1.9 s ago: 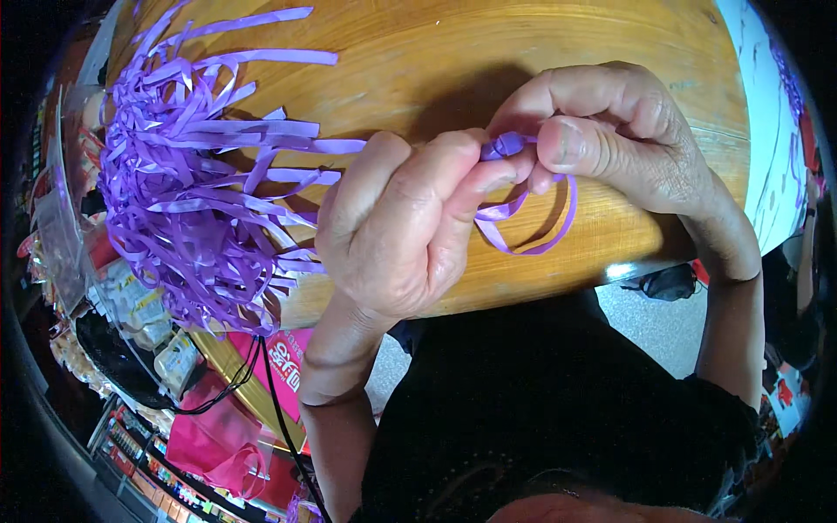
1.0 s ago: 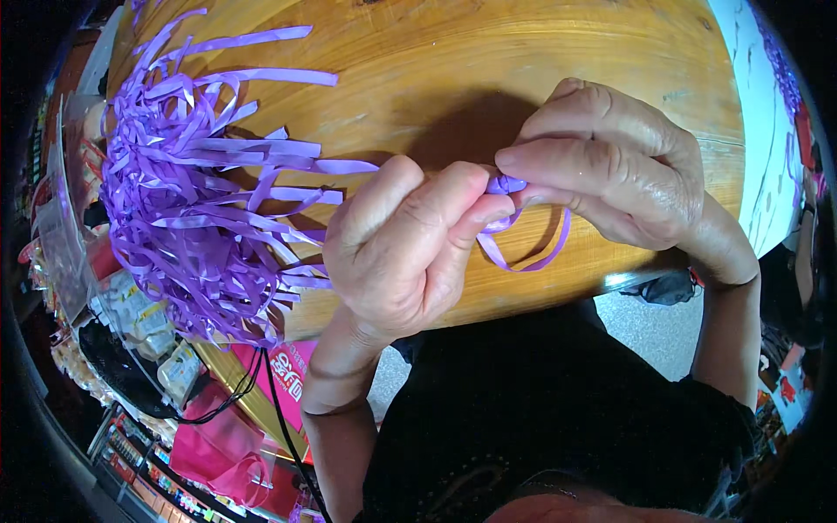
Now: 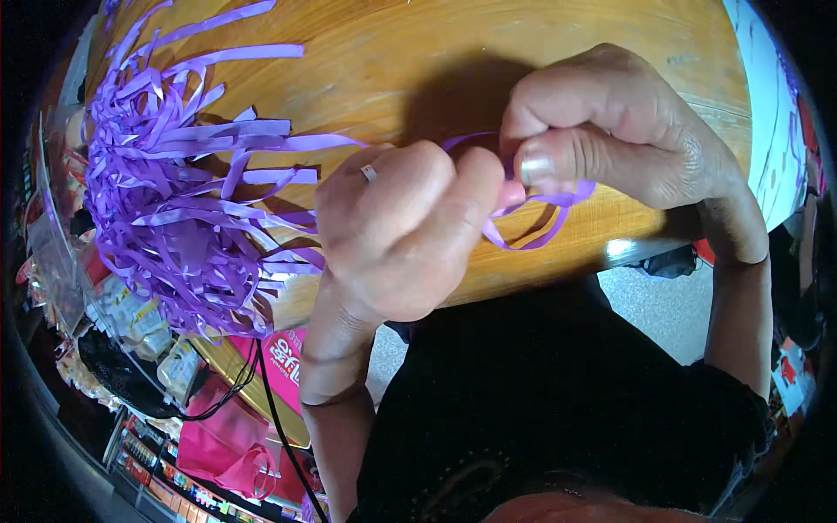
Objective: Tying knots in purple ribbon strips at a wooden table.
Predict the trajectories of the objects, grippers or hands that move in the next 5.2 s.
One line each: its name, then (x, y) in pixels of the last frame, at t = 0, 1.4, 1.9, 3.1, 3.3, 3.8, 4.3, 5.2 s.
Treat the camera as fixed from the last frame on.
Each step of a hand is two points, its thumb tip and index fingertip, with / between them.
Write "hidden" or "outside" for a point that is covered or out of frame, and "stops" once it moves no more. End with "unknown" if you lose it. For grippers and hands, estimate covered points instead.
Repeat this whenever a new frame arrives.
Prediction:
purple ribbon strip with clasp: (549, 199) (503, 159) (499, 164) (490, 153) stops
left hand: (493, 190)/(486, 169) (499, 181)/(479, 135) (496, 179)/(483, 141) (491, 174)/(468, 141) (491, 171)/(467, 136) (492, 176)/(473, 138) (494, 172)/(471, 137) (493, 166)/(474, 147)
right hand: (527, 187)/(539, 176) (536, 183)/(510, 134) (535, 190)/(513, 140) (530, 186)/(479, 99) (532, 164)/(495, 86) (538, 188)/(507, 133) (539, 163)/(508, 129) (541, 177)/(519, 145)

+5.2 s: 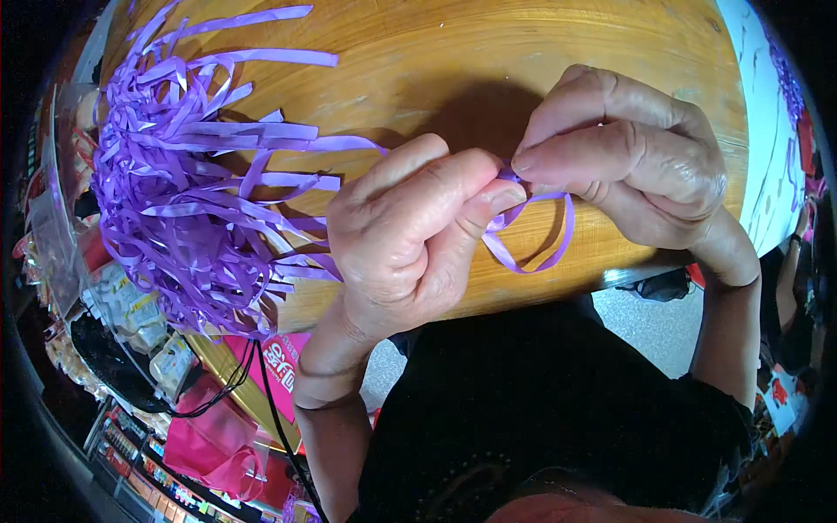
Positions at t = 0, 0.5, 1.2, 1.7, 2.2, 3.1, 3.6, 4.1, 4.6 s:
purple ribbon strip with clasp: (510, 175) (525, 176) (523, 186) (518, 185) (510, 163) (516, 148) (510, 151) (506, 154) (515, 197)
left hand: (507, 187)/(491, 169) (510, 196)/(496, 168) (516, 206)/(487, 176) (512, 202)/(491, 178) (497, 179)/(484, 164) (495, 180)/(494, 154) (501, 172)/(489, 146) (498, 171)/(489, 144) (513, 212)/(494, 188)
right hand: (551, 200)/(534, 170) (548, 189)/(522, 133) (541, 209)/(531, 171) (551, 204)/(532, 166) (520, 185)/(497, 141) (547, 135)/(514, 76) (532, 184)/(497, 111) (532, 180)/(512, 123) (561, 217)/(534, 169)

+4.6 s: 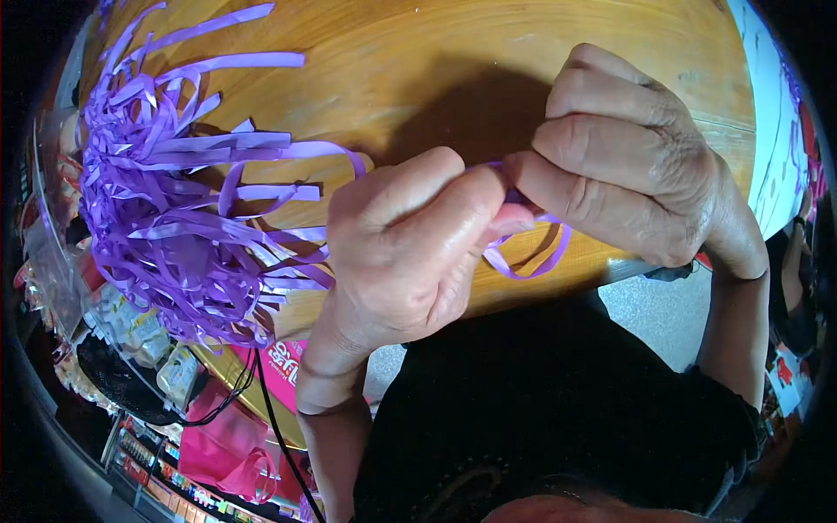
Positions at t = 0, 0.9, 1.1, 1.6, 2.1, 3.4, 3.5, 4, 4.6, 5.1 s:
purple ribbon strip with clasp: (515, 197) (512, 181) (497, 164) (447, 20) (540, 274) (739, 300) (799, 244) (710, 173) (742, 207) (725, 167)
left hand: (514, 213)/(491, 189) (531, 216)/(501, 184) (508, 196)/(475, 160) (134, 256)/(166, 226) (507, 315)/(511, 232) (545, 349)/(567, 325) (482, 363)/(529, 337) (502, 252)/(491, 208) (297, 365)/(368, 353) (432, 259)/(417, 199)
right hand: (567, 217)/(536, 167) (567, 247)/(529, 177) (564, 186)/(535, 135) (750, 49)/(718, 25) (603, 311)/(637, 277) unknown

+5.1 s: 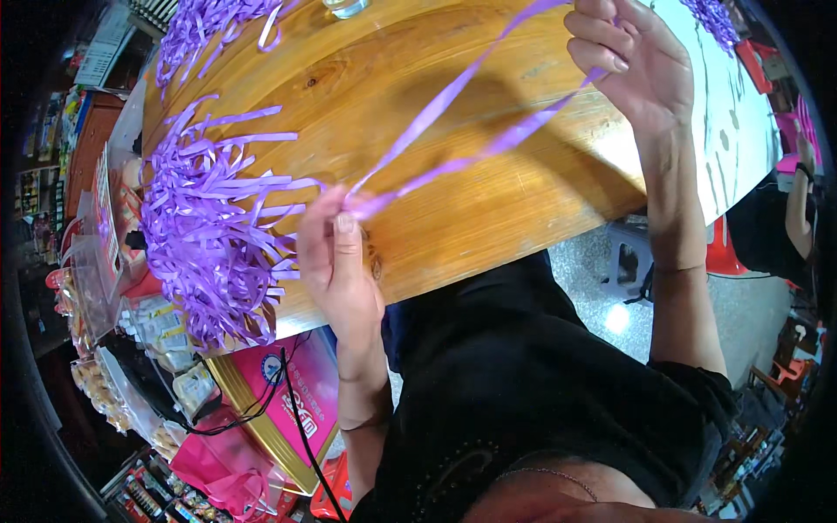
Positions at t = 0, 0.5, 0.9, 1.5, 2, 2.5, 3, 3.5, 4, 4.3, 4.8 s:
purple ribbon strip with clasp: (445, 99) (393, 50) (323, 12) (335, 64) (370, 71) (352, 148) (313, 138) (366, 215) (360, 191) (266, 165) (285, 162)
left hand: (348, 220)/(340, 191) (439, 74)/outside (113, 111)/(110, 90) (120, 183)/(131, 155) (147, 159)/(163, 118) (331, 161)/(313, 99) (291, 151)/(300, 123) (288, 156)/(300, 129) (233, 204)/(240, 192) (56, 309)/(59, 292) (139, 298)/(145, 281)
right hand: outside outside/(392, 2) (507, 28)/(469, 30) (532, 20)/(496, 29) (524, 56)/(495, 41) (385, 162)/(334, 111) (344, 166)/(274, 123) (361, 146)/(369, 122) (459, 47)/(446, 42) outside/(446, 1) outside

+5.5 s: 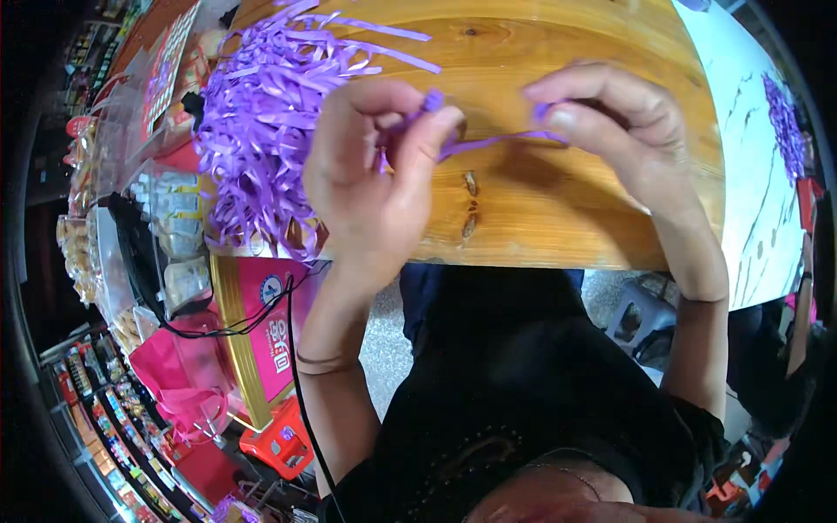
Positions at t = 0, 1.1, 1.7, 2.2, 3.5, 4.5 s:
purple ribbon strip with clasp: (477, 144) (559, 111) (567, 99) (550, 116) (571, 153) (593, 146)
left hand: (441, 111)/(411, 99) (472, 158)/(473, 135) (370, 129)/(358, 101) (540, 133)/(535, 103) (544, 165)/(548, 145) (566, 158)/(576, 137)
right hand: (561, 109)/(535, 83) (575, 119)/(568, 105) (584, 101)/(580, 86) (566, 130)/(565, 100) (576, 180)/(583, 140) (593, 177)/(598, 134)

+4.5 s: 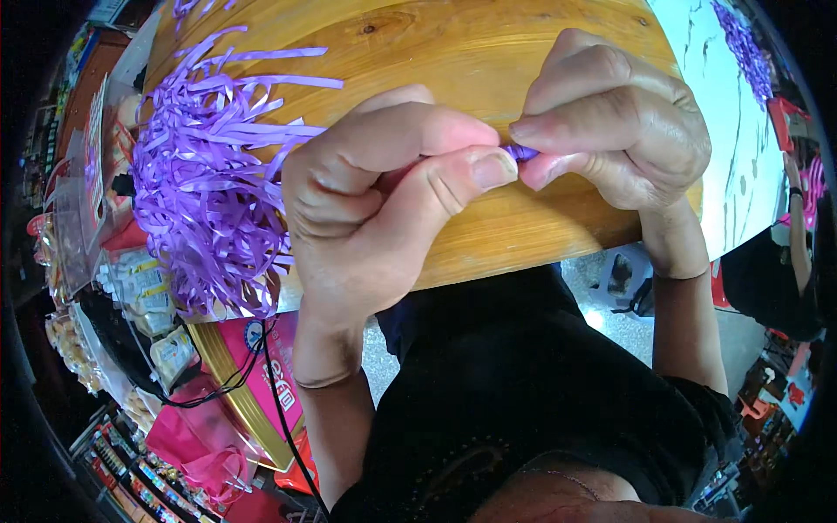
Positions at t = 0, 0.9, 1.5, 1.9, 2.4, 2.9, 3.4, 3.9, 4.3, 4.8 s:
purple ribbon strip with clasp: (519, 153) (474, 119) (484, 120) (467, 112) (466, 114) (468, 120) (468, 132) (457, 105) (463, 90) (474, 34)
left hand: (485, 175)/(490, 150) (454, 131)/(450, 123) (463, 135)/(460, 117) (449, 121)/(437, 103) (452, 126)/(441, 105) (454, 120)/(444, 109) (466, 137)/(448, 125) (439, 111)/(440, 115) (430, 94)/(451, 99) (357, 136)/(354, 128)
right hand: (528, 190)/(521, 137) (497, 129)/(481, 102) (506, 132)/(498, 105) (487, 131)/(473, 98) (487, 126)/(470, 103) (485, 131)/(469, 101) (482, 148)/(476, 109) (470, 130)/(460, 91) (484, 88)/(476, 61) (744, 33)/outside

